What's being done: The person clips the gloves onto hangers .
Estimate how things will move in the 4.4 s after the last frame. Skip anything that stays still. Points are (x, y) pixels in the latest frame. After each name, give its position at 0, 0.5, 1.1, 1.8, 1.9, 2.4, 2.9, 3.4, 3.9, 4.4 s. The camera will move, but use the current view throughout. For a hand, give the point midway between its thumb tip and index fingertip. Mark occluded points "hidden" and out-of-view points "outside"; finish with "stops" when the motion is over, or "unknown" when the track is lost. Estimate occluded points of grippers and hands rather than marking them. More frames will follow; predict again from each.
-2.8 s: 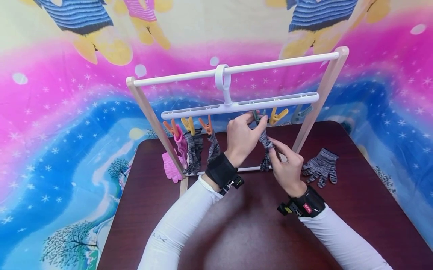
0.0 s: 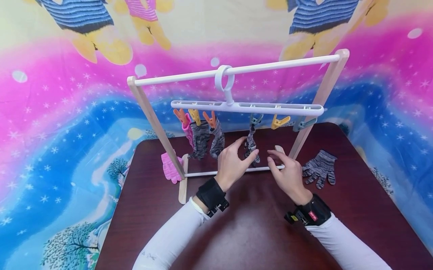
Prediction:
left hand: (255, 143) (252, 153) (247, 165) (236, 174) (234, 175) (225, 177) (218, 178) (205, 182) (188, 182) (175, 180)
right hand: (271, 155) (272, 159) (271, 166) (266, 173) (265, 174) (259, 178) (253, 181) (246, 185) (237, 188) (230, 189)

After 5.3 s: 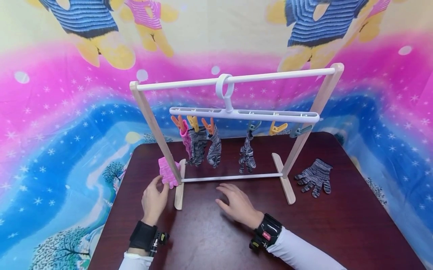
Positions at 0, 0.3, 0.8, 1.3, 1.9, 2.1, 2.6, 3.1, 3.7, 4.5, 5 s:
pink knit glove: (168, 172) (168, 172) (168, 172) (169, 172) (170, 172) (170, 173) (169, 176) (166, 178) (165, 177) (161, 179) (158, 180)
left hand: (165, 179) (165, 178) (165, 171) (167, 166) (171, 164) (174, 165) (170, 169) (168, 175) (165, 181) (162, 183) (158, 180)
right hand: (219, 195) (216, 194) (211, 193) (205, 191) (202, 190) (200, 190) (197, 192) (198, 192) (200, 194) (201, 195) (204, 194)

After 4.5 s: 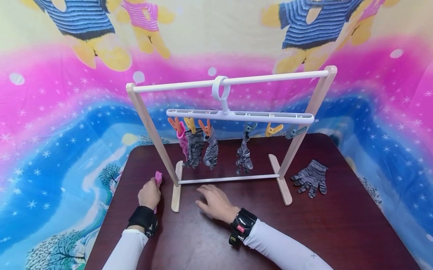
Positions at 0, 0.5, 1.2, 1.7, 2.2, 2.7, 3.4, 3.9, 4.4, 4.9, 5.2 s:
pink knit glove: (158, 181) (154, 182) (154, 188) (165, 192) (181, 193) (197, 196) (212, 195) (221, 193) (233, 192) (246, 188) (251, 186)
left hand: (159, 184) (154, 182) (155, 188) (165, 194) (182, 198) (198, 200) (214, 199) (224, 197) (236, 196) (249, 192) (256, 188)
right hand: (198, 196) (201, 196) (205, 194) (212, 194) (220, 194) (226, 194) (239, 191) (247, 187) (255, 183) (261, 176) (264, 171)

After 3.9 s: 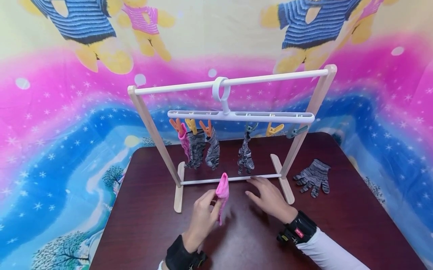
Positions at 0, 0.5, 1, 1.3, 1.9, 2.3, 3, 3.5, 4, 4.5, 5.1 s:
pink knit glove: (223, 194) (234, 192) (247, 188) (252, 186) (259, 172) (258, 166) (259, 160) (261, 158) (261, 155) (264, 152) (264, 151)
left hand: (225, 197) (238, 196) (251, 192) (257, 188) (263, 177) (263, 169) (263, 162) (264, 161) stops
right hand: (249, 187) (257, 183) (262, 176) (266, 171) (270, 160) (269, 153) (271, 139) (271, 129) (270, 125) (271, 126) (273, 132)

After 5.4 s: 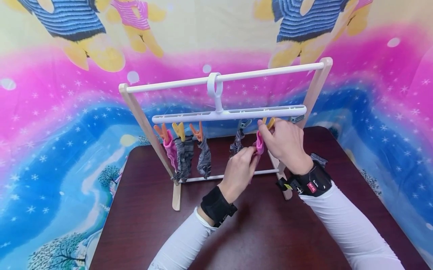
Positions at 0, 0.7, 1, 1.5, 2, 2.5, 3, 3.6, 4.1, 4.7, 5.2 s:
left hand: (261, 154) (260, 153) (259, 152) (259, 151) (262, 150) (264, 149) (263, 149) (264, 152) (263, 155) (259, 161) (255, 166)
right hand: (269, 130) (268, 130) (267, 131) (267, 132) (270, 132) (266, 124) (264, 120) (267, 131) (277, 133) (275, 142) (273, 151)

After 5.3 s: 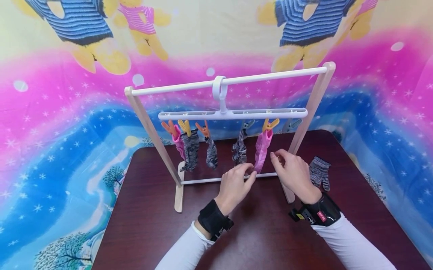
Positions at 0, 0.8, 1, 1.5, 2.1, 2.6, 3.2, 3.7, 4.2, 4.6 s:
left hand: (257, 170) (247, 179) (246, 180) (243, 183) (243, 186) (252, 189) (262, 188) (277, 197) (285, 205) (290, 214)
right hand: (275, 156) (277, 171) (276, 173) (274, 180) (274, 184) (279, 183) (293, 179) (305, 178) (315, 176) (322, 175)

